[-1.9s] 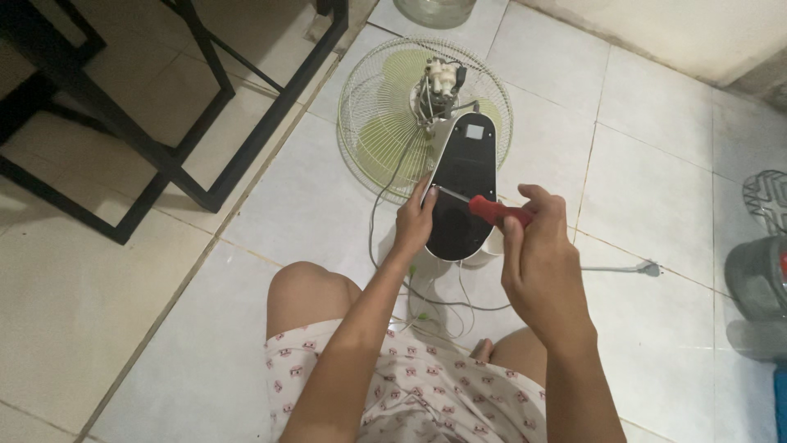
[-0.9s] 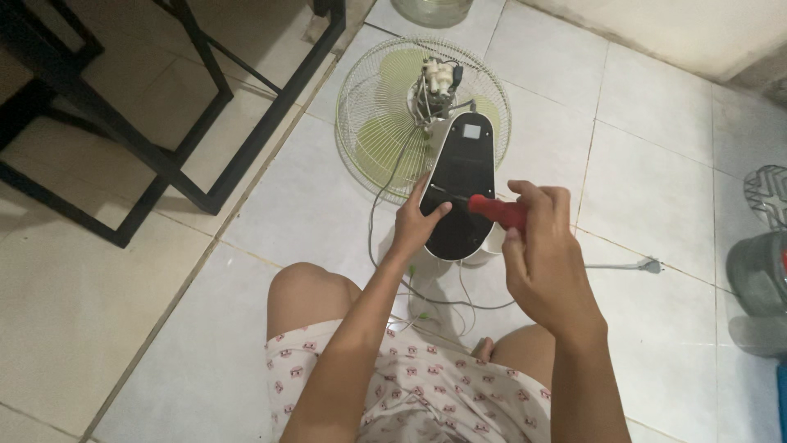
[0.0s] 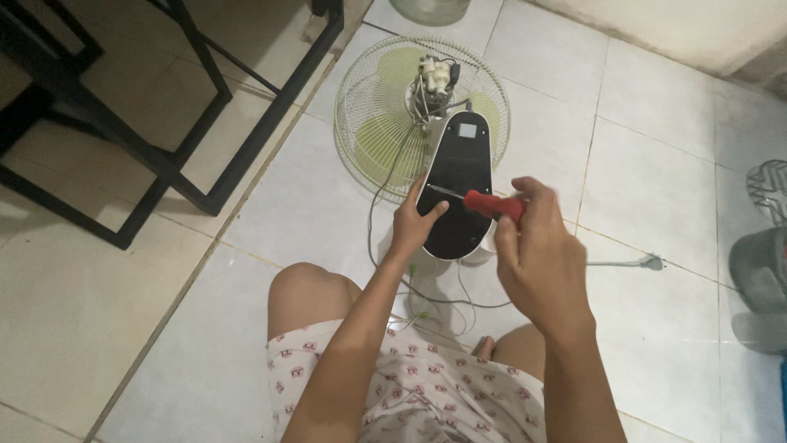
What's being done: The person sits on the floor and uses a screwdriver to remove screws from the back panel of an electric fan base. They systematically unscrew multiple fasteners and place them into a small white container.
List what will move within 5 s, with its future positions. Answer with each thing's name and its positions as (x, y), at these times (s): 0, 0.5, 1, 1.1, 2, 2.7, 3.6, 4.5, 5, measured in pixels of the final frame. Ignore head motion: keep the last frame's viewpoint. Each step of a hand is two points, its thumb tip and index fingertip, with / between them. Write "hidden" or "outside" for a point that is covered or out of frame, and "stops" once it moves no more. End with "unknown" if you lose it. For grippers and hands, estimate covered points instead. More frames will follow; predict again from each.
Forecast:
right hand: (511, 213)/(518, 186) (509, 209)/(516, 200) (507, 206)/(523, 203) (506, 213)/(530, 196) (502, 209)/(517, 191) (507, 213)/(518, 178) (495, 209)/(500, 197) (499, 212)/(511, 183) (503, 197)/(518, 180)

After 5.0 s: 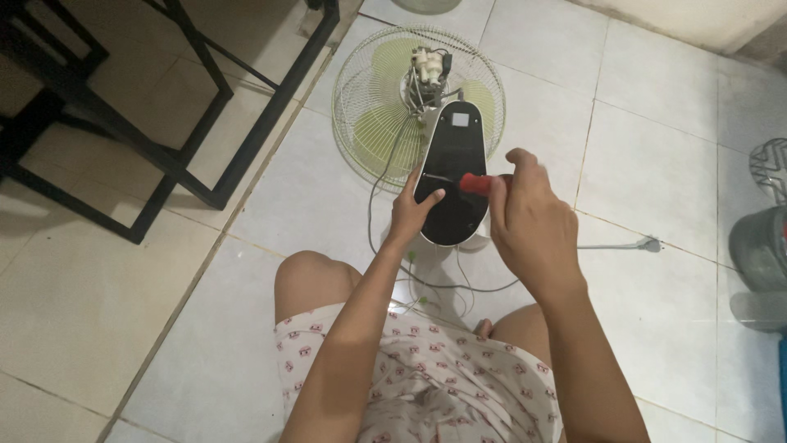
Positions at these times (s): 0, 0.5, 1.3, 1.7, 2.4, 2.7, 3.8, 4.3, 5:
red-handled screwdriver: (472, 183) (462, 189) (464, 187) (458, 184) (459, 185) (461, 182) (466, 183) (591, 194) (505, 243)
right hand: (494, 181)/(508, 164) (478, 189)/(497, 190) (479, 199)/(495, 163) (486, 209)/(470, 183) (469, 203)/(485, 179) (480, 207)/(477, 181) (470, 201)/(488, 176) (603, 218)/(630, 219) (498, 262)/(512, 256)

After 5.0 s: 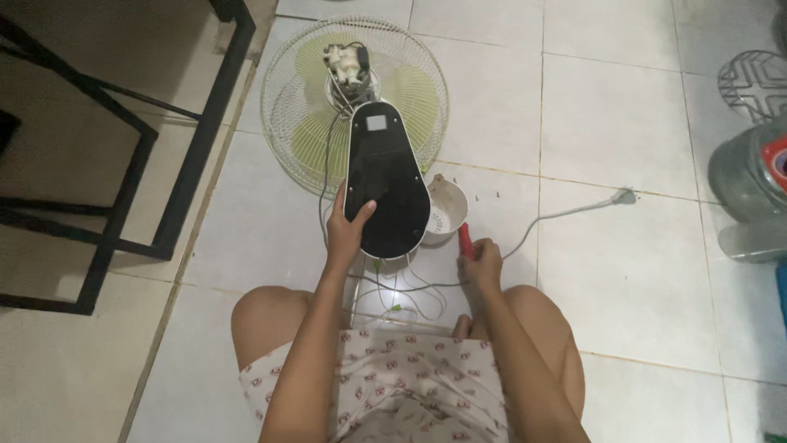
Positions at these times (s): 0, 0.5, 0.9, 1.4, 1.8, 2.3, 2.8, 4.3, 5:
red-handled screwdriver: (465, 236) (451, 244) stops
small metal screw: (477, 197) (477, 197) (475, 205) (435, 228) (415, 236) stops
left hand: (373, 205)/(350, 179) (375, 208)/(350, 184) (375, 209)/(353, 184) (368, 224)/(368, 213) (392, 232)/(378, 216) (399, 236)/(382, 218) stops
right hand: (463, 256)/(475, 247) (475, 203)/(486, 200) (477, 203)/(483, 206) (441, 235)/(442, 230) (425, 234)/(425, 228) (416, 235)/(416, 231) (415, 233)/(414, 229) stops

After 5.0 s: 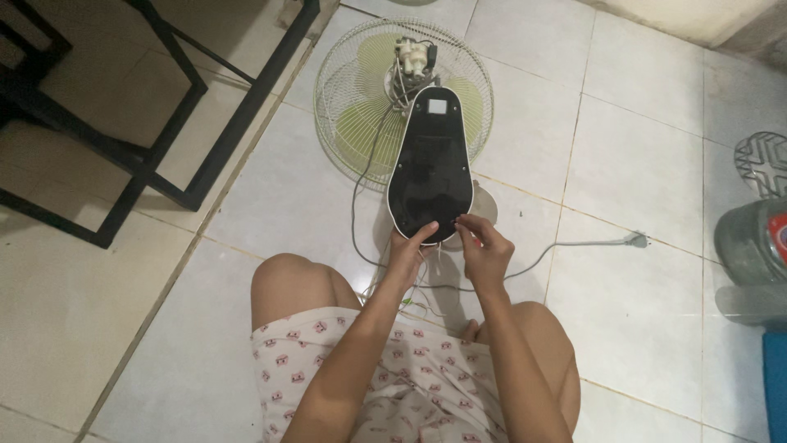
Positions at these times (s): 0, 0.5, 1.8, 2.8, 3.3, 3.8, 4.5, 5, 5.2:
red-handled screwdriver: (478, 241) (478, 241) (478, 241) (475, 242) (527, 240) (530, 265) (500, 266) stops
left hand: (434, 226)/(422, 209) (434, 226)/(421, 209) (435, 226)/(423, 209) (422, 215)/(419, 206) (426, 220)/(422, 207) (433, 224)/(428, 206) stops
right hand: (458, 225)/(462, 215) (459, 226)/(461, 217) (457, 227)/(461, 216) (460, 265)/(479, 259) (543, 249)/(549, 244) (546, 290)/(587, 289) (515, 292)/(546, 288) stops

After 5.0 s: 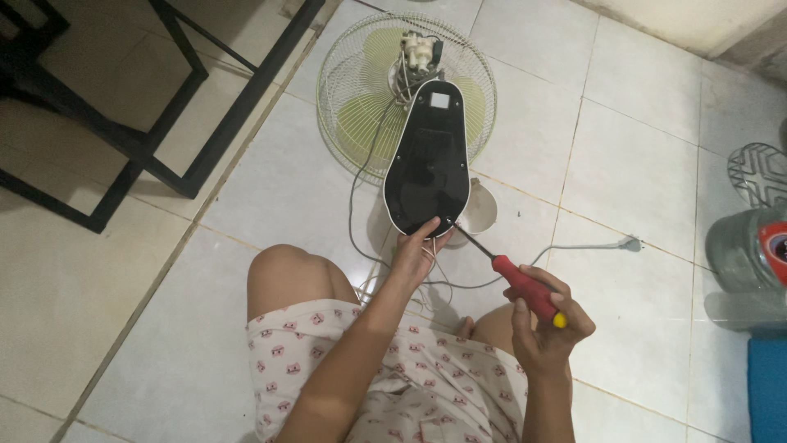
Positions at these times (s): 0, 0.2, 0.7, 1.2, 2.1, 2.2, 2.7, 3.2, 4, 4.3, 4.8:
right hand: (518, 295)/(554, 293) (516, 294)/(552, 293) (513, 295)/(549, 292) (514, 293)/(546, 291) (512, 293)/(545, 295) (512, 293)/(544, 295) (512, 293)/(546, 293) (509, 293)/(541, 295) (509, 292)/(541, 292) (513, 284)/(552, 278) (557, 278)/(548, 254)

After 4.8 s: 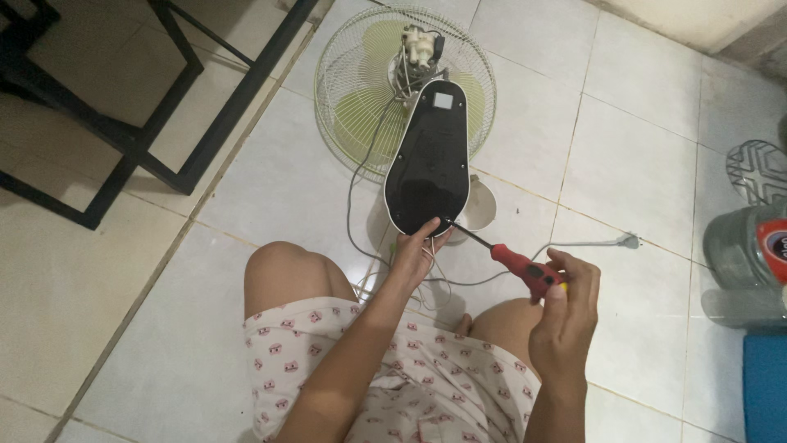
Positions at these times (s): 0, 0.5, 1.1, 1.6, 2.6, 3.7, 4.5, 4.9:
right hand: (560, 278)/(550, 253) (543, 272)/(566, 241) (545, 278)/(552, 243) (544, 278)/(565, 250) (537, 271)/(555, 255) (545, 273)/(563, 258) (536, 279)/(561, 246) (529, 264)/(545, 250)

